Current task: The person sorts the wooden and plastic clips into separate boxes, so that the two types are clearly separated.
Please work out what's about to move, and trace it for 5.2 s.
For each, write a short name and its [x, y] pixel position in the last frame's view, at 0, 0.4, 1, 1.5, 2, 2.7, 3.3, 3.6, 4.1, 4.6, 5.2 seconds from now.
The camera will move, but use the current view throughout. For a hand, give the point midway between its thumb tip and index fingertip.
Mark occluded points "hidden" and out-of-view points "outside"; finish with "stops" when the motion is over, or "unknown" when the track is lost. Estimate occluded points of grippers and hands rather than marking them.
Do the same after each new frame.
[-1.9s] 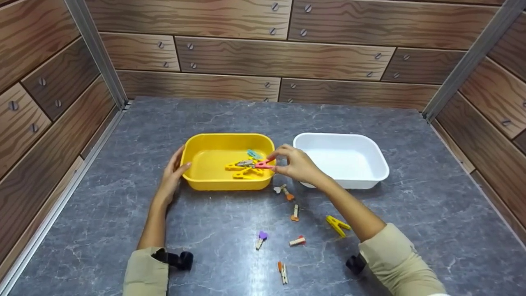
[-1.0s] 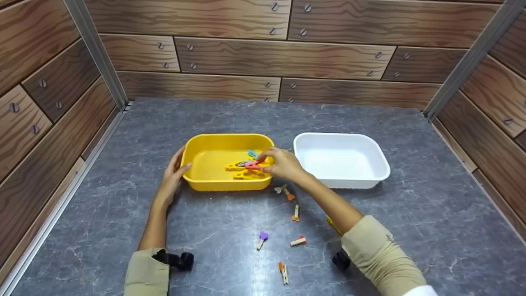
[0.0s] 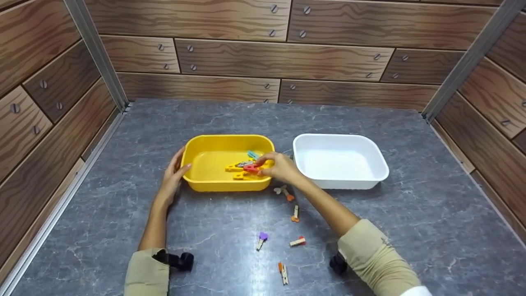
yellow plastic clip: [336, 225] [336, 225] [336, 225] [336, 225] [336, 225] [336, 225] [338, 224] [338, 219] [338, 218] [338, 216] [333, 211]
right hand: [265, 173] [265, 172] [268, 169] [289, 168] [328, 185] [344, 218] [344, 227] [346, 220] [346, 222] [345, 220] [340, 215]

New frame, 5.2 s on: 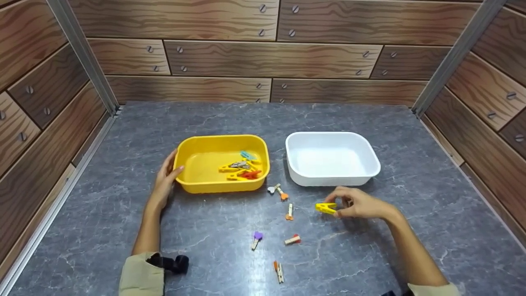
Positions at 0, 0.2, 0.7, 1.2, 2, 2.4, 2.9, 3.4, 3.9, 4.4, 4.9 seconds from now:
yellow plastic clip: [325, 208] [323, 204] [309, 195] [295, 185] [273, 169] [265, 165] [256, 161] [250, 162] [251, 163] [250, 165] [252, 168]
right hand: [334, 212] [331, 208] [318, 200] [304, 191] [284, 175] [276, 171] [266, 166] [260, 167] stops

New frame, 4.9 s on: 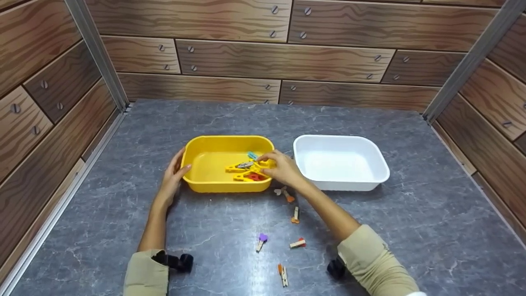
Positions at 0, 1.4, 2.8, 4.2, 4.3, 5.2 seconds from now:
wooden clip with purple heart: [261, 242] [261, 242] [260, 229] [288, 182] [292, 179] [308, 161]
left hand: [197, 160] [260, 213] [266, 230] [291, 186] [295, 183] [311, 165]
right hand: [268, 169] [389, 165] stops

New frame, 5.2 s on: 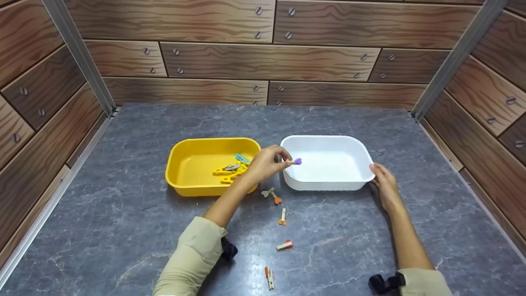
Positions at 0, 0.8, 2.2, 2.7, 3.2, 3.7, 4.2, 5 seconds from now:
wooden clip with purple heart: [294, 162] [306, 162] [307, 167] [302, 176] stops
left hand: [297, 165] [309, 165] [310, 168] [309, 167] [302, 173] [294, 217] [294, 245] [290, 244]

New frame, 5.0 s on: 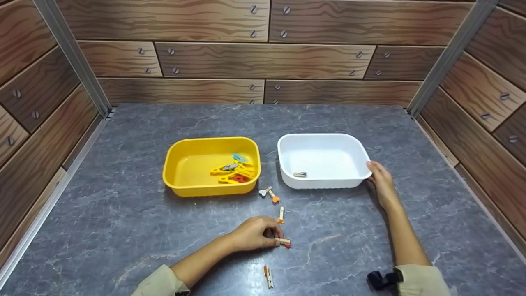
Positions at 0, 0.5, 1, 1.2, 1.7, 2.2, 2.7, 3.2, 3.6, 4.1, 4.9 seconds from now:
wooden clip with red heart: [283, 242] [282, 231] [284, 204] [286, 197] [288, 182] [286, 168] [291, 157] [292, 149] [295, 147] [298, 150] [291, 158]
left hand: [288, 242] [288, 231] [289, 205] [290, 200] [292, 185] [293, 171] [297, 160] [298, 152] [301, 151] stops

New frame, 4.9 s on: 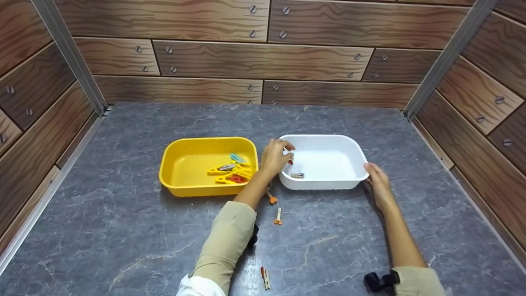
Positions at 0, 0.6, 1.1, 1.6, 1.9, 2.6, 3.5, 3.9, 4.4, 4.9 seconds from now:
wooden clip with orange heart: [265, 278] [265, 278] [265, 278] [265, 278] [265, 278] [263, 279] [263, 263] [269, 235] [275, 213] [281, 198]
left hand: [300, 155] [302, 155] [300, 156] [294, 204] [282, 253] [271, 284] [270, 263] [274, 237] [281, 214] [288, 201]

